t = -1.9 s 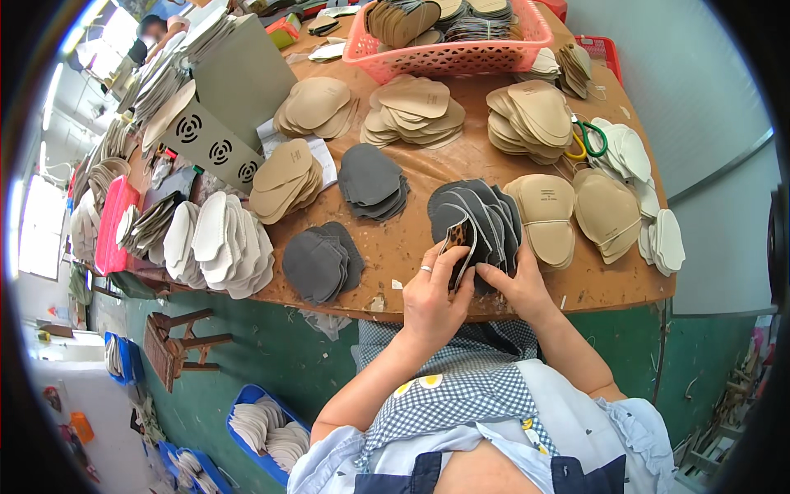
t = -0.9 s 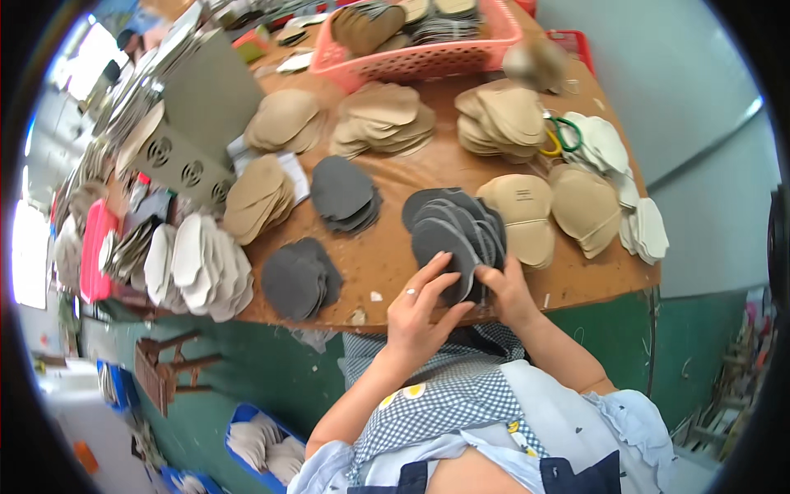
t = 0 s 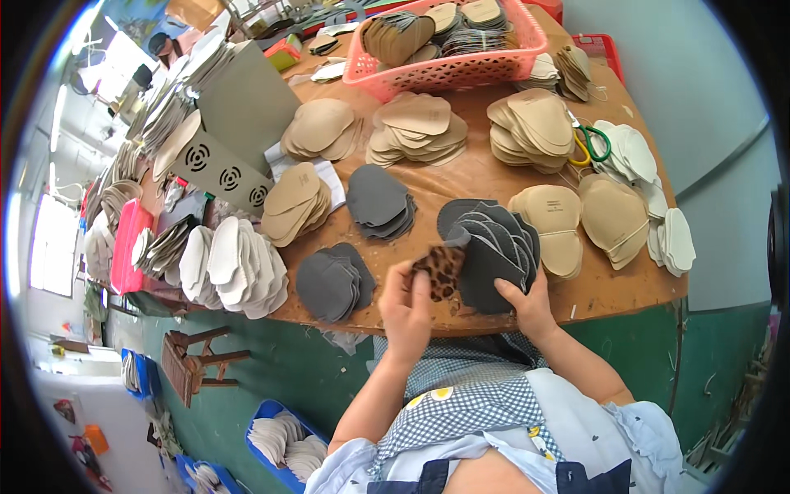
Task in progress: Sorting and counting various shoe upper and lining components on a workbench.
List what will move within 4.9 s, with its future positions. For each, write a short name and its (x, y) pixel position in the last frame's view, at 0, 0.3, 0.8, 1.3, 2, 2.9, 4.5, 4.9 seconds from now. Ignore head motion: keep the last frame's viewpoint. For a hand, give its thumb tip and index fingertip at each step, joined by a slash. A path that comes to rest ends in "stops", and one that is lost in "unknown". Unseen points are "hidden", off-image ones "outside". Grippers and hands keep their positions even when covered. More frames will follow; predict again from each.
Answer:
stack of gray-backed leopard-print shoe pieces: (494, 251) (491, 255) (489, 256) (487, 256) (480, 284) (474, 327) (477, 278) (487, 255)
gray-backed leopard-print shoe piece: (439, 268) (327, 204) (362, 180) (374, 192) stops
left hand: (421, 274)/(422, 268) (330, 231)/(321, 215) (357, 214)/(359, 181) (388, 221)/(384, 196) (412, 264)/(411, 237) (438, 316)/(442, 309) (358, 274)/(356, 262) (492, 309)/(477, 268)

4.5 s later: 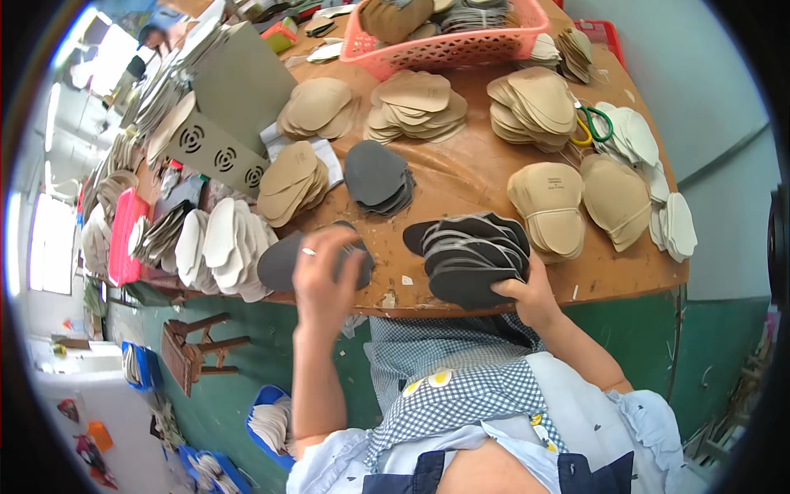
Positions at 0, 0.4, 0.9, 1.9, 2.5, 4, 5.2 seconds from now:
stack of gray-backed leopard-print shoe pieces: (475, 257) (486, 232) (484, 226) (484, 224) (475, 221) (493, 222) (489, 212)
left hand: (352, 254)/(350, 241) (492, 288)/(476, 245) (463, 262)/(460, 240) (485, 307)/(484, 298) (480, 293)/(470, 249) (451, 263)/(457, 238) (464, 256)/(467, 233)
right hand: (497, 287)/(493, 237) (500, 264)/(509, 221) (486, 263)/(499, 212) (489, 255)/(509, 214) (483, 254)/(504, 214) (501, 258)/(518, 215) (502, 234)/(515, 203)

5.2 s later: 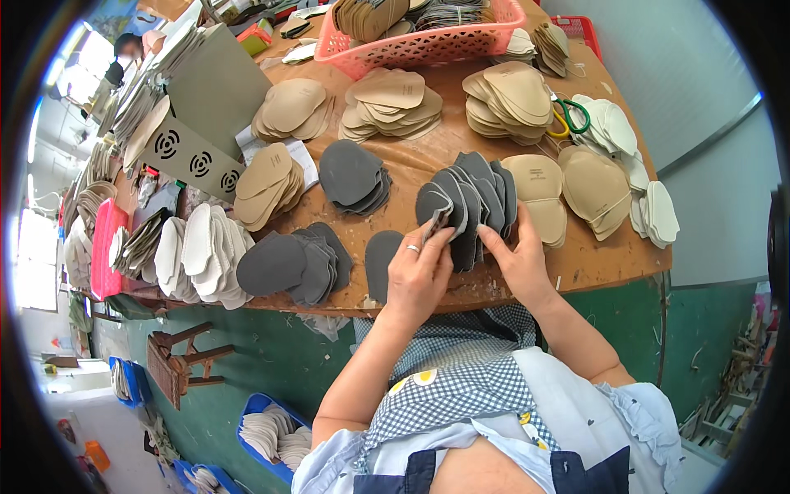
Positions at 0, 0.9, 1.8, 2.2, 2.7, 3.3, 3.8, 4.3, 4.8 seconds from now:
stack of gray-backed leopard-print shoe pieces: (469, 207) (469, 212) (467, 210) (470, 209) (471, 209) (484, 235) (504, 245) (506, 253) (492, 262)
left hand: (446, 252)/(448, 229) (431, 249)/(435, 224) (452, 253)/(447, 225) (445, 250)/(450, 230) (455, 249)/(446, 224) (418, 214)/(425, 191) (471, 256)/(465, 236) (486, 291)/(486, 267) (481, 273)/(477, 258)
right hand: (483, 229)/(495, 197) (476, 210)/(488, 188) (484, 223)/(486, 190) (484, 224)/(486, 193) (481, 231)/(485, 200) (498, 260)/(502, 227) (511, 289)/(533, 248) (508, 296)/(528, 248) (490, 308)/(513, 258)

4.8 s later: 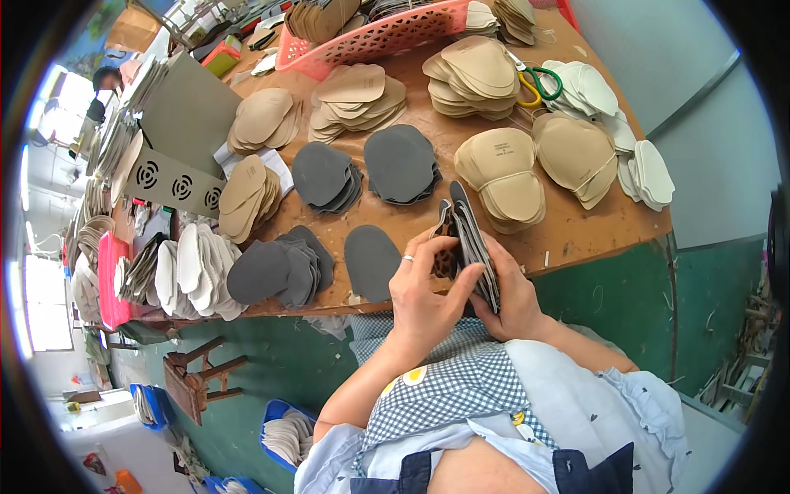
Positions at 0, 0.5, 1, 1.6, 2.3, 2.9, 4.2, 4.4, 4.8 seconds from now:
stack of gray-backed leopard-print shoe pieces: (469, 245) (467, 243) (461, 240) (459, 239) (450, 233) (446, 231) (453, 229) (439, 236) (341, 144)
dark gray shoe piece: hidden hidden hidden hidden hidden hidden (470, 208) (485, 218) (479, 230)
left hand: (457, 257)/(452, 242) (458, 266)/(452, 246) (427, 257)/(430, 243) (440, 252)/(435, 231) (440, 252)/(437, 226) (446, 255)/(440, 236) (450, 266)/(451, 248) (436, 269)/(430, 249) (347, 185)/(348, 157)
right hand: (475, 292)/(491, 238) (469, 299)/(487, 231) (466, 291)/(486, 227) (453, 295)/(482, 219) (457, 284)/(473, 217) (457, 282)/(471, 219) (466, 252)/(482, 205) (483, 246)/(486, 216) (488, 248)/(474, 232)

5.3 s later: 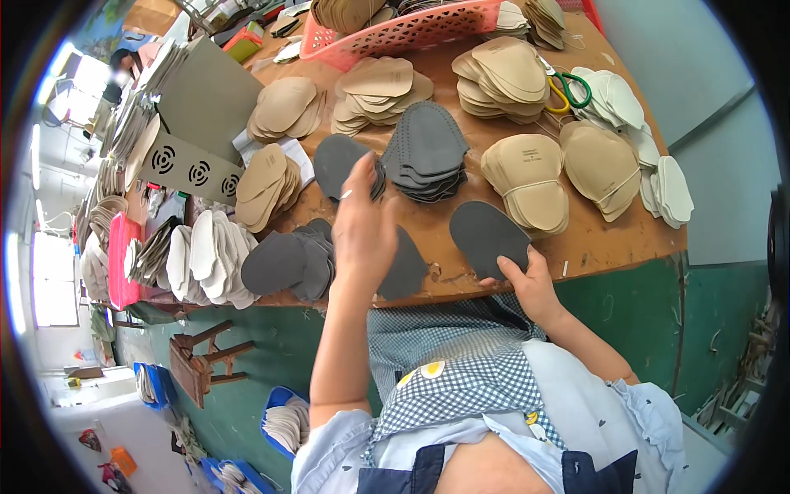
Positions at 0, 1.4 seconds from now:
dark gray shoe piece: (405, 266) (325, 186)
dark gray shoe piece: (489, 238) (348, 197)
left hand: (401, 209)/(382, 160) (326, 208)/(311, 200)
right hand: (500, 258)/(491, 243) (447, 275)/(440, 271)

